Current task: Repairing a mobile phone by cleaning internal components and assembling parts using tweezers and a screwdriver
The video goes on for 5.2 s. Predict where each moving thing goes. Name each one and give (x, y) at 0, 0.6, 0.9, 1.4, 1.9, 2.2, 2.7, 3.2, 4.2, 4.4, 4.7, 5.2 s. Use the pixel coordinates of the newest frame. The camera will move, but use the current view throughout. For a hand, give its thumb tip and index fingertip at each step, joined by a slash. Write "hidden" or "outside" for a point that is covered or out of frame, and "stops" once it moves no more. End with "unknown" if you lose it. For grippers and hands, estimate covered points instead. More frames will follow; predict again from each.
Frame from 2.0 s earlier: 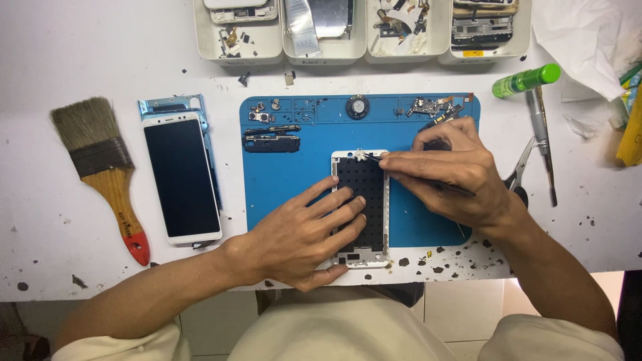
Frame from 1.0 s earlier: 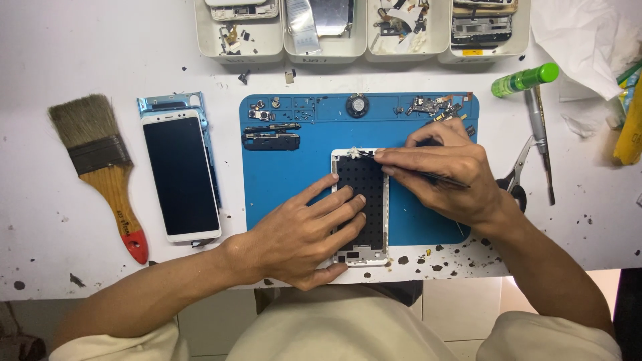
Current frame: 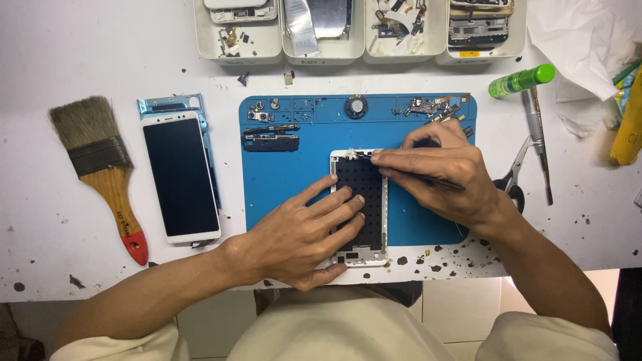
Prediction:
black tweezers: (413, 171) (418, 172) (426, 169) (426, 165) (425, 161) (421, 162) (417, 168) (419, 167) stops
right hand: (383, 169)/(376, 157) (388, 167)/(379, 157) (394, 166)/(387, 155) (393, 163)/(388, 152) (392, 163)/(389, 149) (389, 164)/(385, 150) (386, 168)/(382, 156) stops

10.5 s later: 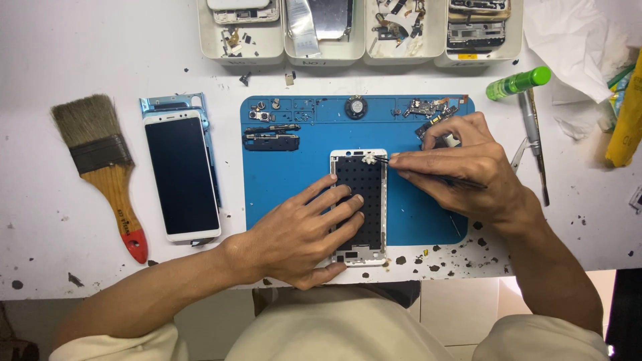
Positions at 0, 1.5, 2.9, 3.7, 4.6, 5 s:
black tweezers: (432, 173) (418, 174) (421, 168) (423, 169) (431, 168) (432, 171)
small white tissue wad: (369, 158) (355, 159) (361, 153) (360, 154) (370, 154) (370, 157)
right hand: (401, 169)/(393, 159) (388, 170)/(381, 158) (393, 168)/(385, 154) (391, 168)/(385, 155) (404, 168)/(396, 154) (403, 168)/(395, 156)

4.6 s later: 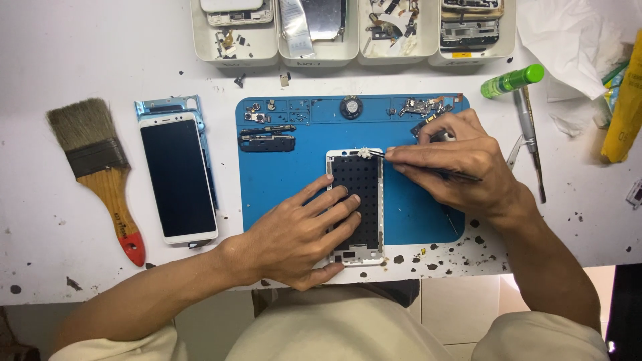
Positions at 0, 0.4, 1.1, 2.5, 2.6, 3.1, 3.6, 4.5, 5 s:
black tweezers: (426, 166) (428, 169) (416, 169) (414, 173) (415, 173) (418, 167) (412, 169) (405, 172) (503, 144)
small white tissue wad: (365, 153) (365, 156) (355, 153) (351, 154) (352, 156) (357, 153) (351, 154) (344, 154) (396, 138)
right hand: (399, 167)/(391, 153) (398, 167)/(389, 155) (389, 166)/(381, 154) (382, 167)/(375, 158) (384, 167)/(376, 156) (389, 167)/(382, 153) (382, 167)/(375, 156) (376, 167)/(369, 156) (451, 139)/(444, 131)

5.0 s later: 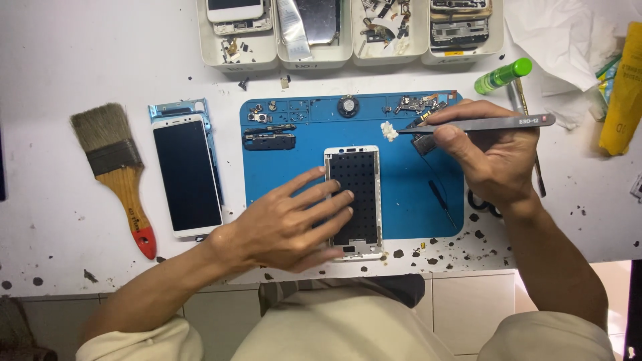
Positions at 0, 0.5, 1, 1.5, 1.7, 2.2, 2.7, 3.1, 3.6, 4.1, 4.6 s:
black tweezers: (476, 124) (476, 142) (439, 213) (428, 213) (415, 217) (396, 198) stops
small white tissue wad: (388, 131) (388, 156) hidden hidden hidden hidden (356, 209) (377, 205) hidden hidden hidden
left hand: (342, 249)/(346, 214) (297, 227)/(285, 220) (354, 241)/(362, 234) (313, 226)/(306, 221) (305, 217)/(296, 218) (288, 199)/(294, 183) (343, 221)/(353, 211) (358, 228)/(382, 215) (335, 188)/(314, 154) (347, 199)/(330, 147) (337, 188)/(333, 148)
right hand: (440, 130)/(433, 123) (430, 145)/(426, 141) (415, 211)/(406, 208) (401, 203)/(404, 184) (392, 206)/(392, 189) (406, 200)/(393, 182) (358, 246)/(360, 190) (367, 224)/(367, 190) unknown

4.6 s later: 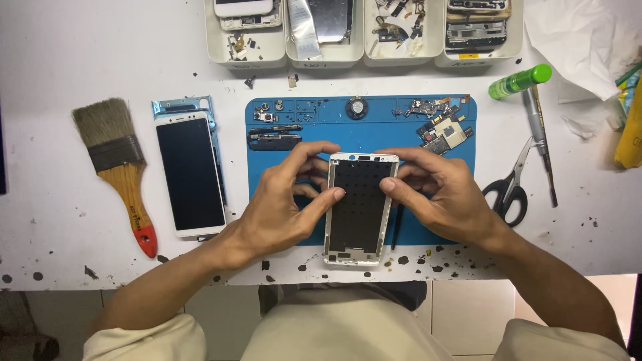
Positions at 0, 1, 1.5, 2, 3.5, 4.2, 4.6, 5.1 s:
white tissue sheet: (572, 42) (572, 42) (572, 42) (572, 42) hidden outside outside (331, 348)
left hand: (342, 194)/(338, 152) (331, 178)/(334, 144) (298, 149)/(297, 146) (155, 89)/(153, 94) (194, 156)/(161, 125) (374, 358)/(386, 316) (375, 359)/(382, 315) (341, 317)/(361, 301)
right hand: (384, 186)/(375, 156) (376, 166)/(379, 139) (426, 143)/(432, 130) outside unknown

